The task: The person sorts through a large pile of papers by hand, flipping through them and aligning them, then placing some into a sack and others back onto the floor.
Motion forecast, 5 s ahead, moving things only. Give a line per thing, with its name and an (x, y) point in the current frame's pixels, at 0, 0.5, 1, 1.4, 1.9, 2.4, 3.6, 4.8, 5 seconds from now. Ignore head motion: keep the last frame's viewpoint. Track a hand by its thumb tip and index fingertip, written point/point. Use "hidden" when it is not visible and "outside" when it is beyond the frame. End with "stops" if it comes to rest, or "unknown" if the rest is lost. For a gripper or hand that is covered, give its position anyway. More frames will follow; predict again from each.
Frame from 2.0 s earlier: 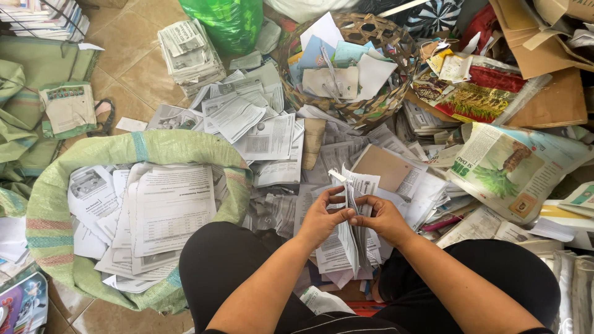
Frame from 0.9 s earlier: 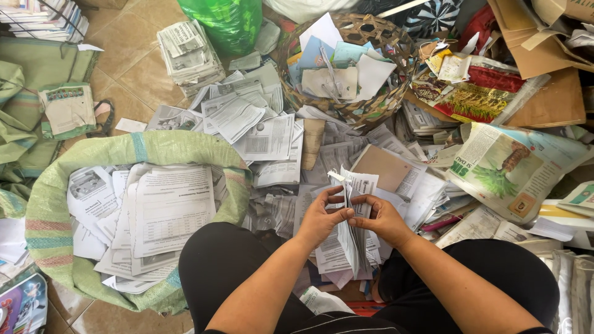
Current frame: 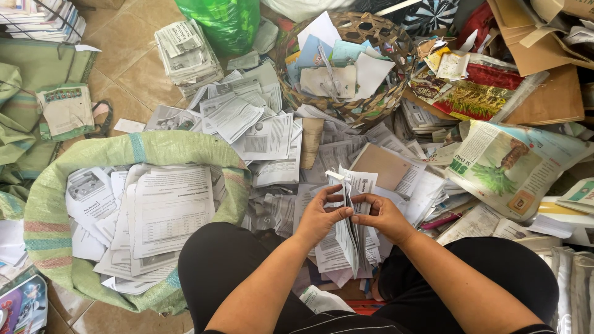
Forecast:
bundle of printed booklet pages: (349, 218) (349, 218) (347, 211) (362, 215) (357, 211) (274, 174) (352, 219) (351, 214) (351, 207)
left hand: (351, 210)/(340, 187) (348, 209)/(339, 189) (344, 214)/(337, 188) (342, 207)/(339, 203) (313, 189)/(315, 185) (268, 176)/(266, 177) (348, 208)/(341, 197) (346, 217)/(343, 207) (340, 211)/(340, 202)
right hand: (354, 218)/(350, 202) (343, 226)/(348, 204) (358, 207)/(351, 197) (363, 206)/(361, 200) (434, 161)/(434, 159) (467, 155)/(470, 159) (349, 223)/(344, 205) (354, 217)/(351, 196) (358, 205)/(355, 199)

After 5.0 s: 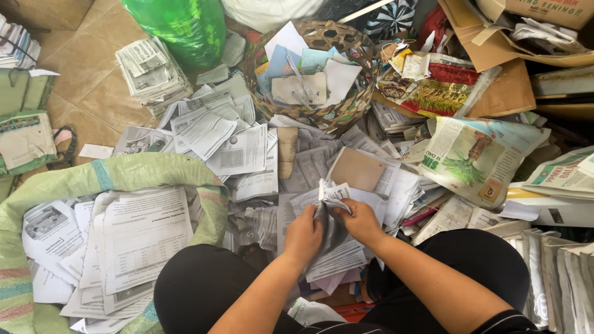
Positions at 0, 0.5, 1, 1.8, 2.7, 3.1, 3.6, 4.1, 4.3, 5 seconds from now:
bundle of printed booklet pages: (329, 213) (339, 201) (282, 182) (329, 229) (332, 230) (329, 217) (273, 184) (328, 231) stops
left hand: (317, 218)/(317, 210) (288, 199)/(290, 193) (276, 194)/(273, 192) (324, 217)/(319, 202) (327, 218)/(323, 200) (321, 218)/(323, 209) (240, 190)/(240, 185) (317, 215)/(316, 208) (321, 216)/(319, 205) (325, 216)/(321, 202)
right hand: (335, 211)/(331, 204) (368, 184)/(364, 182) (393, 167)/(396, 168) (327, 229)/(323, 210) (331, 229)/(325, 210) (337, 209)/(335, 201) (449, 154)/(452, 152) (324, 224)/(323, 213) (323, 231)/(324, 215) (333, 225)/(328, 211)

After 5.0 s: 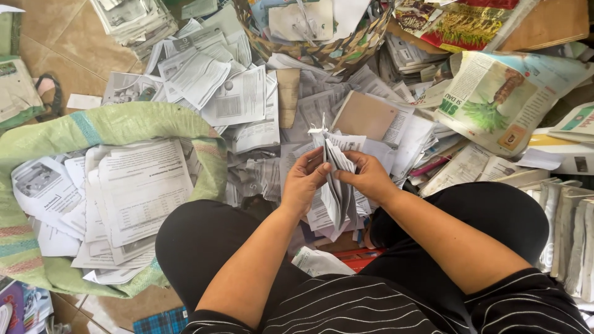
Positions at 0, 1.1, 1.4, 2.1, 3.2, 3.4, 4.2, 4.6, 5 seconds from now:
bundle of printed booklet pages: (334, 181) (244, 126) (311, 169) (292, 144) (335, 144) (336, 146) (335, 160) (336, 165) (338, 166)
pages with dark picture cover: hidden (437, 111) (312, 63) (198, 82) stops
left hand: (327, 165)/(323, 149) (230, 148)/(228, 145) (290, 154)/(290, 147) (286, 146)/(286, 142) (344, 167)/(337, 137) (342, 169)/(334, 137) (342, 177)/(335, 147) stops
right hand: (336, 175)/(331, 159) (468, 98)/(482, 89) (331, 40)/(334, 26) (269, 69)/(272, 48) (347, 150)/(342, 132) (344, 158)/(339, 136) (344, 163)/(339, 148) stops

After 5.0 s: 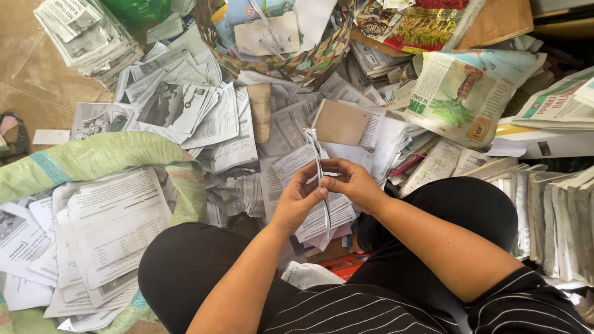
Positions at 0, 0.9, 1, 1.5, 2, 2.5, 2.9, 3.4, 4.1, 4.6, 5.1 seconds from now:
bundle of printed booklet pages: (321, 181) (236, 143) (300, 154) (327, 196) (316, 189) (315, 195) (315, 193) (316, 191) (327, 187) (325, 171) (310, 201)
left hand: (324, 190)/(319, 164) (243, 175)/(235, 158) (283, 181)/(281, 160) (314, 191)/(314, 173) (311, 189)/(307, 175) (312, 188)/(312, 182) (315, 190)/(314, 180) (315, 191)/(314, 178) (314, 198)/(313, 187) (295, 185)/(297, 180) (305, 202)/(306, 197)
right hand: (325, 181)/(319, 165) (327, 168)/(330, 144) (324, 177)/(329, 145) (318, 183)/(319, 164) (315, 195)/(312, 173) (317, 199)/(311, 178) (319, 202)/(313, 176) (322, 201)/(313, 174) (334, 174)/(328, 162) (346, 156)/(347, 156) (328, 174)/(325, 173)

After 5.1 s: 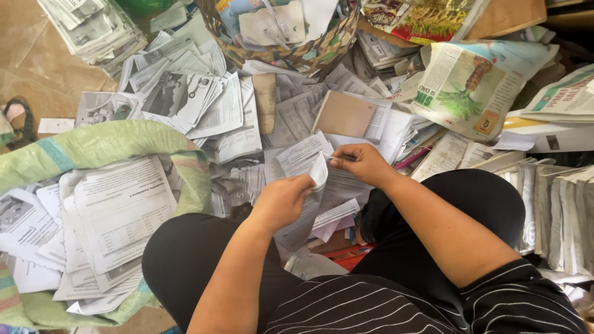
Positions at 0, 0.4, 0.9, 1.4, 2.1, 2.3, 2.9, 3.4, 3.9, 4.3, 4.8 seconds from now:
bundle of printed booklet pages: (314, 190) (317, 191) (313, 183) (326, 216) (322, 172) (251, 157) (317, 158) (325, 175) (324, 178) (323, 175) (330, 193)
left hand: (309, 191)/(310, 186) (301, 187)/(302, 182) (322, 179)/(313, 182) (322, 176)/(317, 180) (258, 160)/(258, 159) (178, 160)/(190, 164) (296, 163)/(295, 170) (319, 173)/(308, 152) (319, 174)/(310, 153) (319, 173)/(312, 152) (318, 175)/(317, 169)
right hand: (332, 164)/(329, 162) (341, 148)/(341, 151) (326, 170)/(324, 174) (328, 163)/(325, 168) (400, 112)/(398, 112) (485, 93)/(486, 94) (314, 183)/(324, 153) (319, 180)/(319, 150) (323, 181)/(319, 151) (325, 178)/(320, 151) (326, 175)/(329, 163)

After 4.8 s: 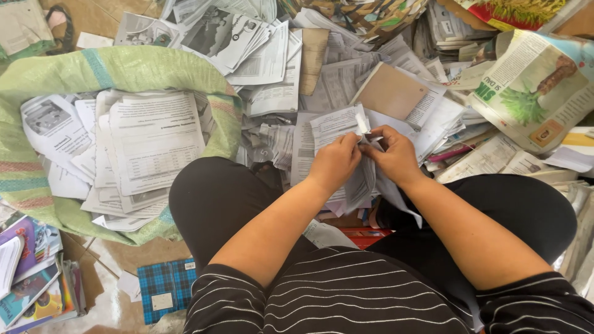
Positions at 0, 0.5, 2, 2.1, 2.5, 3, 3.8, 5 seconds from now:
bundle of printed booklet pages: (364, 167) (372, 179) (301, 165) (299, 159) (256, 78) (256, 82) (263, 82) (218, 102)
sheaf of white text pages: hidden hidden hidden (256, 41) (221, 44) stops
stack of pages with gray text blocks: (340, 156) (340, 156) (340, 156) (340, 156) (340, 156) (334, 158) (305, 168) (300, 65)
left hand: (357, 146)/(356, 139) (352, 143)/(349, 141) (293, 151)/(293, 139) (289, 156)/(290, 141) (240, 107)/(235, 106) (226, 101)/(223, 103) (236, 98)/(232, 101) (189, 125)/(197, 122)

